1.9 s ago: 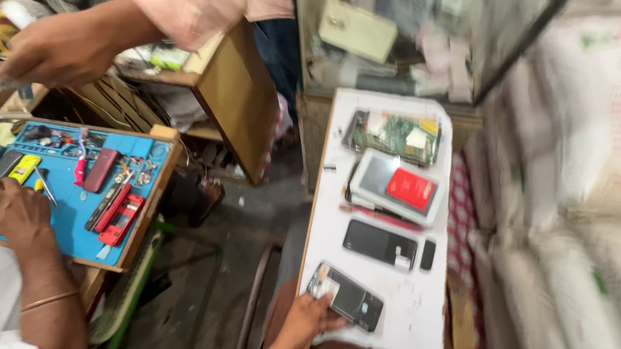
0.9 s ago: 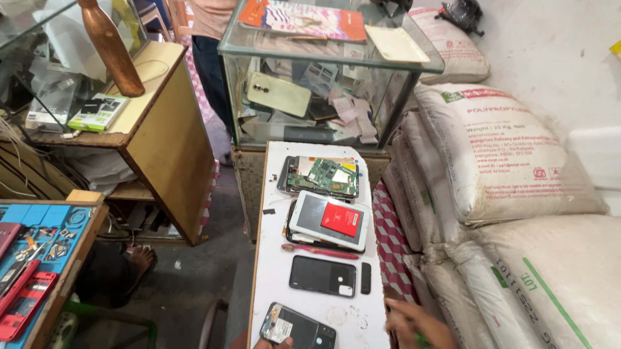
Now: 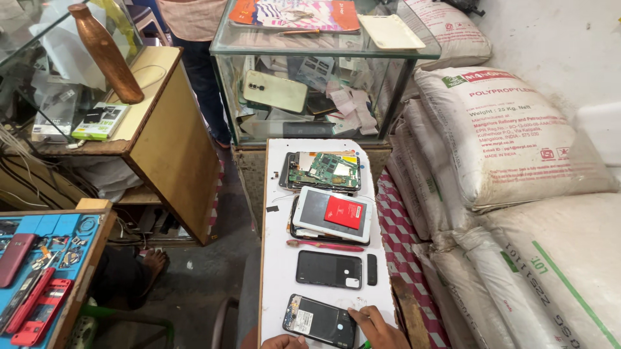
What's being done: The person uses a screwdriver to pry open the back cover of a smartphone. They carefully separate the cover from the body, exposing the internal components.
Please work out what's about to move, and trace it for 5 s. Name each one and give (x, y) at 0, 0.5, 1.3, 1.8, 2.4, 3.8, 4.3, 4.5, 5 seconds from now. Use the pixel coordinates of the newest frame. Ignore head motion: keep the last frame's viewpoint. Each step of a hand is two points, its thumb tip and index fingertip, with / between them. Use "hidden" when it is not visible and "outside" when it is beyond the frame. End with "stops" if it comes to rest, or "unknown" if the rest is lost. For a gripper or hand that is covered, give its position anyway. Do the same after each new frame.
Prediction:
black smartphone with exposed internals: (319, 322) (315, 329) (309, 333) stops
green and black screwdriver: (365, 345) (354, 345) (355, 344) (353, 341) (353, 341) hidden hidden hidden hidden
tablet chassis with green circuit board: (325, 170) (325, 170) (327, 168) (325, 170) (325, 167) hidden hidden (298, 28) (297, 28)
left hand: (306, 330)/(305, 343) (274, 229)/(268, 225) (309, 182)/(311, 160) (305, 184)/(315, 166) (298, 160)/(304, 157) unknown
right hand: (357, 327)/(350, 308) (350, 331)/(347, 302) (345, 342)/(344, 295) (334, 342)/(340, 293) (334, 341)/(339, 292) (343, 321)/(342, 294) unknown

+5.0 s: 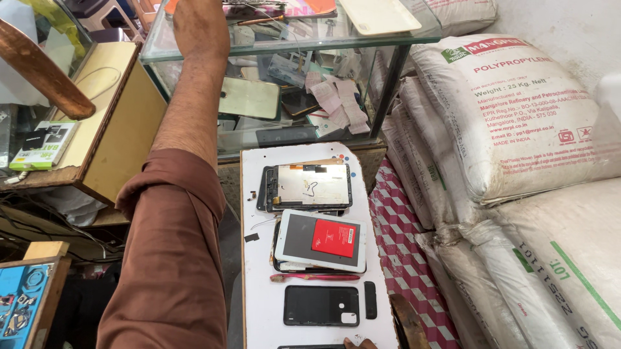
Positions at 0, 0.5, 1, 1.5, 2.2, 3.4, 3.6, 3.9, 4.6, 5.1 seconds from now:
right hand: (339, 337)/(334, 313) (340, 337)/(335, 315) (342, 336)/(335, 315) (344, 336)/(336, 317) (350, 337)/(341, 322) outside outside outside outside outside

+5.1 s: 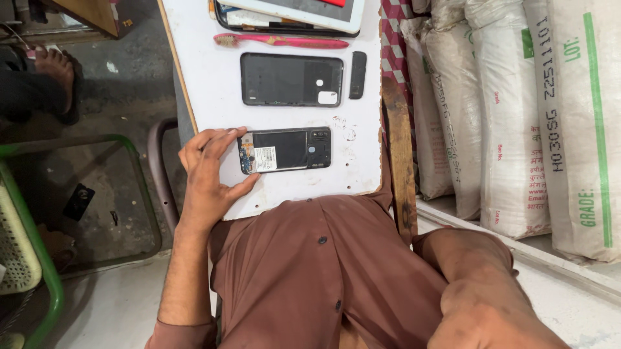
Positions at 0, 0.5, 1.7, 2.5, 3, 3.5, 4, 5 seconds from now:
left hand: (258, 178)/(235, 133) (260, 178)/(236, 131) (260, 190)/(206, 125) (252, 181)/(218, 118) (245, 180)/(205, 115) (175, 147)/(155, 129) (170, 153)/(161, 140) unknown
right hand: (437, 282)/(442, 286) (447, 295)/(455, 299) (431, 298)/(445, 302) (437, 304)/(456, 309) (438, 299)/(452, 301) (426, 294)/(427, 286) (418, 289)/(403, 271) (426, 118)/(438, 97)

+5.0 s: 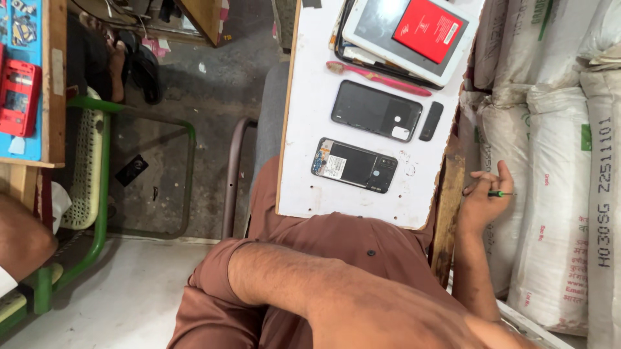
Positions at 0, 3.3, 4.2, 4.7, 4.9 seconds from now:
right hand: (488, 172)/(505, 156) (490, 175)/(510, 158) (495, 174)/(515, 157) stops

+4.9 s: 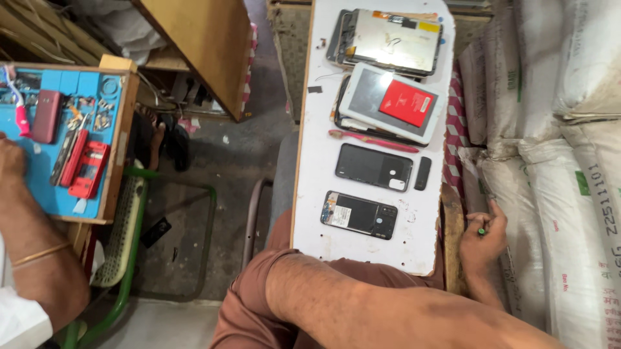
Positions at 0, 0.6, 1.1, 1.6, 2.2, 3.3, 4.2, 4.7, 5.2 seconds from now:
black smartphone with exposed internals: (359, 215) (359, 215) (359, 215) (356, 210) (367, 214) (371, 223) (384, 220) (382, 219) (379, 221)
green and black screwdriver: (482, 230) (483, 230) (460, 235) (394, 237) (406, 237) (404, 234) (430, 236) (425, 231) (420, 233)
left hand: outside (369, 239)/(399, 243) (334, 232)/(334, 187) (331, 222)/(338, 180) (359, 249)/(345, 178) (372, 244)/(367, 188) (365, 250)/(367, 198) (372, 249)/(372, 196) (376, 254)/(372, 196)
right hand: (479, 212)/(492, 196) (486, 211)/(496, 197) (444, 208)/(454, 193) (375, 238)/(393, 198) (377, 241)/(393, 200) (372, 244)/(377, 197) (384, 225)/(416, 181) (381, 228)/(406, 180) (377, 232)/(397, 181)

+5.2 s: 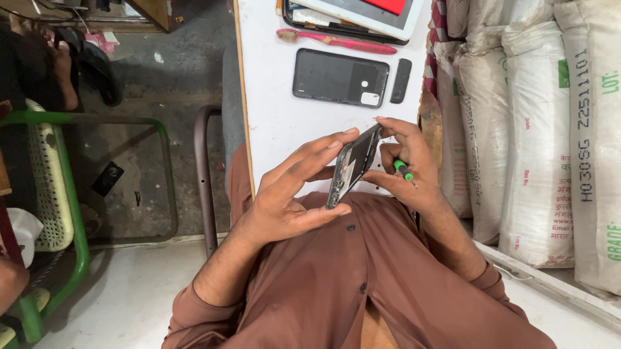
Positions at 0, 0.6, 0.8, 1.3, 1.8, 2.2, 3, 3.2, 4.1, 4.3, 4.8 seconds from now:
black smartphone with exposed internals: (354, 165) (367, 150) (369, 158) (376, 165) (373, 181) (376, 182) (356, 151) (352, 154) (355, 168) (360, 174) (362, 177)
green and black screwdriver: (405, 173) (422, 177) (423, 188) (434, 197) (482, 200) (487, 204) (438, 149) (422, 163) (405, 187) (400, 206) (391, 214)
left hand: (351, 211)/(340, 142) (333, 178)/(324, 136) (331, 176)/(328, 152) (323, 178)/(323, 167) (313, 182)/(313, 175) (317, 181)/(315, 182) (352, 177)/(359, 109) (354, 173)/(351, 100) (357, 178)/(351, 102) (359, 183)/(358, 108) (359, 191)/(362, 114)
right hand: (353, 176)/(375, 110) (374, 154)/(425, 107) (381, 154)/(434, 121) (390, 159)/(464, 137) (424, 171)/(433, 166) (431, 169)/(437, 173) (384, 133)/(391, 97) (377, 152)/(384, 105) (359, 160)/(389, 108) (359, 163)/(387, 127) (355, 167)/(393, 140)

